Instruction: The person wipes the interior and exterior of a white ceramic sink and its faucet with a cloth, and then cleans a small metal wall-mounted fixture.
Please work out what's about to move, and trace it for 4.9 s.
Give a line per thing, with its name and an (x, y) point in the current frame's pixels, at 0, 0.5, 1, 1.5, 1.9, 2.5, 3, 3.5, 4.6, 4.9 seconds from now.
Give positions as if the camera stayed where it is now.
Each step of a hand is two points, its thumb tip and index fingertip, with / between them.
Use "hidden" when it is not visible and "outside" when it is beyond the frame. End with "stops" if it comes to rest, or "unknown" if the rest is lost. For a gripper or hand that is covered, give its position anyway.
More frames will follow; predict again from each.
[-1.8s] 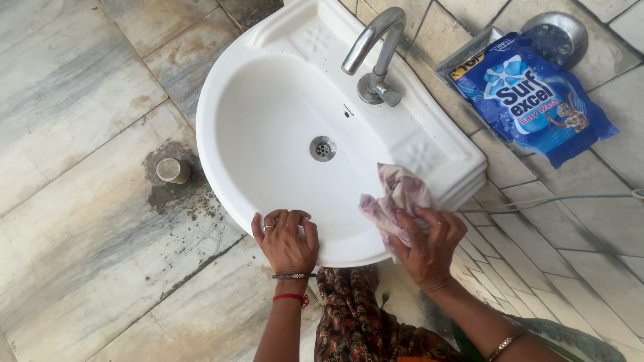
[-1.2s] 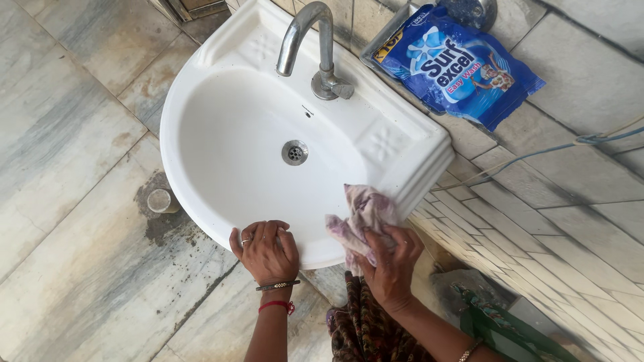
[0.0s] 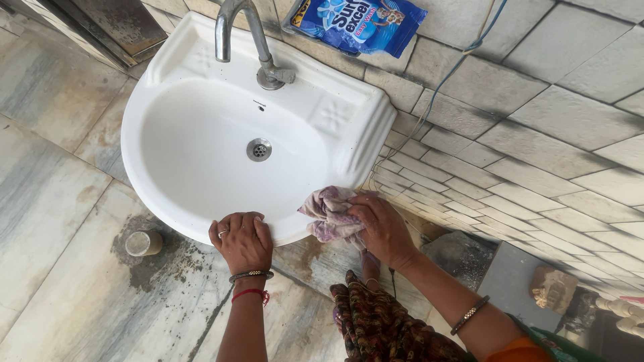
white and purple cloth: (333, 214) (344, 208) (357, 187) (347, 202) (359, 182) (342, 219) (345, 196) (319, 193) (315, 189) (297, 222)
left hand: (257, 220)/(260, 220) (257, 221)/(260, 221) (259, 219)/(262, 220) (261, 219)/(263, 218) (258, 216)/(261, 216) (262, 218)/(261, 223) (249, 224)/(251, 230) (237, 226)/(244, 230) (236, 236)/(240, 237) (238, 238)/(241, 238)
right hand: (363, 226)/(352, 212) (375, 220)/(364, 207) (381, 201)/(380, 179) (374, 214)/(367, 191) (381, 198)/(375, 176) (370, 223)/(354, 202) (372, 204)/(354, 186) (333, 220)/(319, 186) (324, 207)/(308, 183) (305, 239)/(286, 213)

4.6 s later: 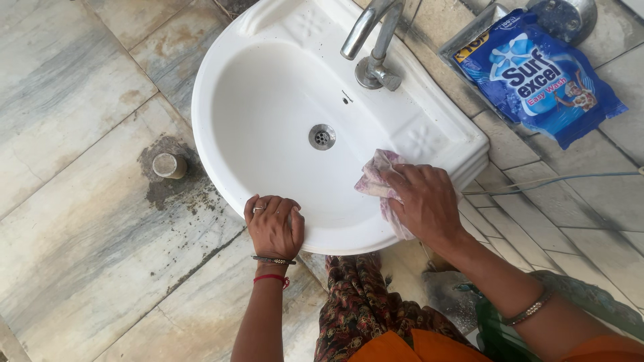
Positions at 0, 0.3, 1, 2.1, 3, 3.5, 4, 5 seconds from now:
white and purple cloth: (385, 186) (357, 214) (373, 197) (384, 174) (381, 199) (351, 209) (336, 133) (316, 111)
left hand: (293, 209)/(295, 211) (296, 212)/(297, 211) (298, 212)/(299, 211) (301, 207)/(288, 191) (295, 195)/(286, 176) (289, 192)/(277, 176) (286, 198)/(265, 174) (292, 201)/(262, 183)
right hand: (388, 208)/(380, 178) (359, 234)/(349, 202) (380, 213)/(374, 186) (395, 178)/(380, 154) (388, 210)/(375, 191) (367, 214)/(354, 192) (328, 131)/(345, 121) (312, 115)/(324, 92)

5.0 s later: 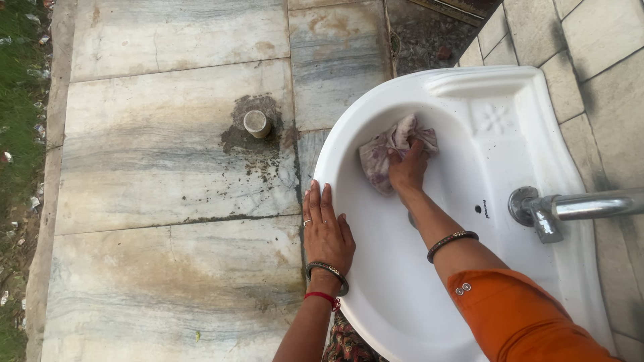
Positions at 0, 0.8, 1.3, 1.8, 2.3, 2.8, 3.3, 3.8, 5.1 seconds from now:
white and purple cloth: (392, 149) (343, 173) (372, 102) (389, 89) (374, 101) (363, 183) (367, 213) (375, 244) (372, 165)
left hand: (339, 216)/(324, 185) (351, 225)/(312, 191) (348, 220)/(312, 189) (344, 214)/(305, 186) (344, 208)/(306, 184) (334, 192)/(304, 177) (334, 191)/(299, 171) (328, 187)/(293, 168) (333, 187)/(302, 165)
right hand: (388, 150)/(408, 138) (338, 194)/(345, 169) (364, 97)/(376, 78) (374, 91)/(389, 71) (351, 123)/(361, 95) (358, 204)/(367, 175) (354, 237)/(364, 205) (358, 260)/(373, 243) (373, 173)/(378, 156)

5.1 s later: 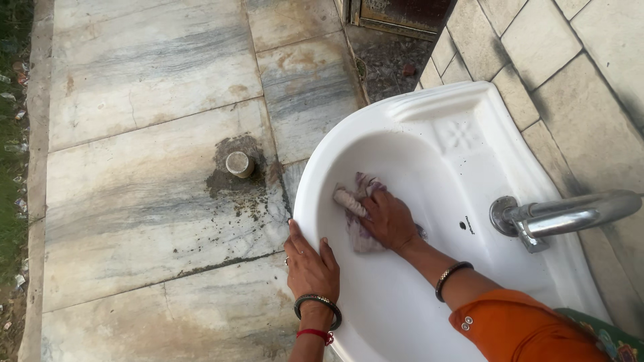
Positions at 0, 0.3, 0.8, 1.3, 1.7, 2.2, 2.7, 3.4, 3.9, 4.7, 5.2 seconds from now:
white and purple cloth: (361, 207) (362, 247) (349, 250) (360, 236) (421, 210) (424, 222) (432, 229) (430, 226) (419, 222) (397, 206) (337, 245)
chrome tap handle: (532, 239) (532, 239) (532, 239) (532, 239) (532, 239) (553, 236) (545, 234) (523, 232) (524, 232) (532, 241) (532, 241)
left hand: (323, 240)/(288, 222) (322, 239)/(287, 222) (325, 244)/(290, 226) (327, 244)/(292, 225) (381, 260)/(377, 246) (518, 256)/(514, 229) (519, 237)/(517, 217) (492, 239)/(487, 238) (504, 233)/(502, 228) (354, 279)/(355, 265) (341, 277)/(347, 260)
right hand: (363, 215)/(366, 198) (372, 247)/(380, 228) (353, 272)/(351, 252) (364, 257)/(370, 235) (431, 197)/(410, 192) (437, 205)/(413, 202) (452, 210)/(426, 208) (443, 204)/(420, 200) (424, 196)/(409, 193) (386, 237)/(379, 213) (356, 270)/(347, 238)

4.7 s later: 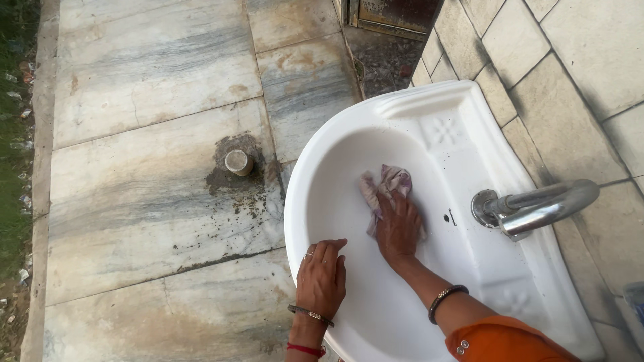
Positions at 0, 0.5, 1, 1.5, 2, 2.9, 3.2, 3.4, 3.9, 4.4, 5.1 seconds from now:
white and purple cloth: (387, 194) (327, 229) (383, 175) (336, 221) (364, 267) (376, 160) (353, 175) (383, 298) (342, 231) (353, 214) (384, 218)
left hand: (340, 257)/(342, 245) (328, 256)/(334, 240) (324, 257)/(332, 240) (328, 258)/(335, 241) (327, 259)/(333, 243) (324, 255)/(328, 239) (332, 257)/(336, 241) (325, 256)/(329, 242) (320, 253)/(325, 238) (322, 245)/(327, 231) (350, 201)/(357, 214)
right hand: (376, 224)/(370, 201) (344, 253)/(337, 222) (360, 215)/(363, 188) (353, 255)/(352, 220) (344, 270)/(361, 247) (375, 174)/(392, 175) (348, 184)/(367, 162) (359, 289)/(359, 262) (338, 260)/(341, 216) (341, 238)/(349, 203) (394, 219)/(394, 199)

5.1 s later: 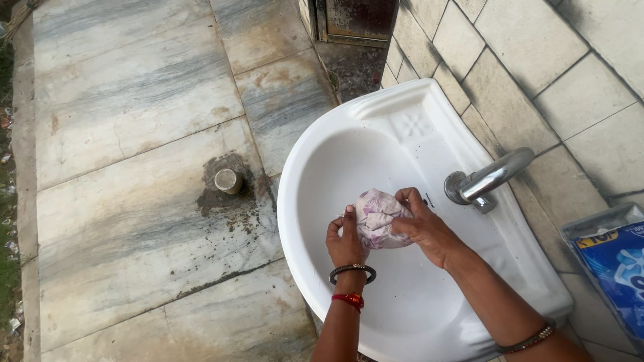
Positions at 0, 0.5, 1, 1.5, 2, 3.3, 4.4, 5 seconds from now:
white and purple cloth: (381, 218) (392, 222) (412, 225) (410, 214) (402, 207) (421, 213) (374, 211) (389, 212)
chrome tap handle: (484, 203) (484, 203) (494, 220) (488, 209) (488, 209) (488, 209) (483, 217) (465, 193)
left hand: (346, 203)/(355, 217) (382, 211)/(388, 225) (383, 203)/(393, 212) (379, 198)/(372, 204) (397, 207)/(393, 211) (418, 176)/(400, 172) (367, 193)/(367, 199) (347, 198)/(355, 199)
right hand: (390, 219)/(390, 200) (408, 204)/(404, 221) (452, 245)/(461, 229) (430, 190)/(420, 200) (410, 189)/(407, 202) (442, 195)/(414, 195) (465, 218)/(474, 209) (400, 175)/(393, 183)

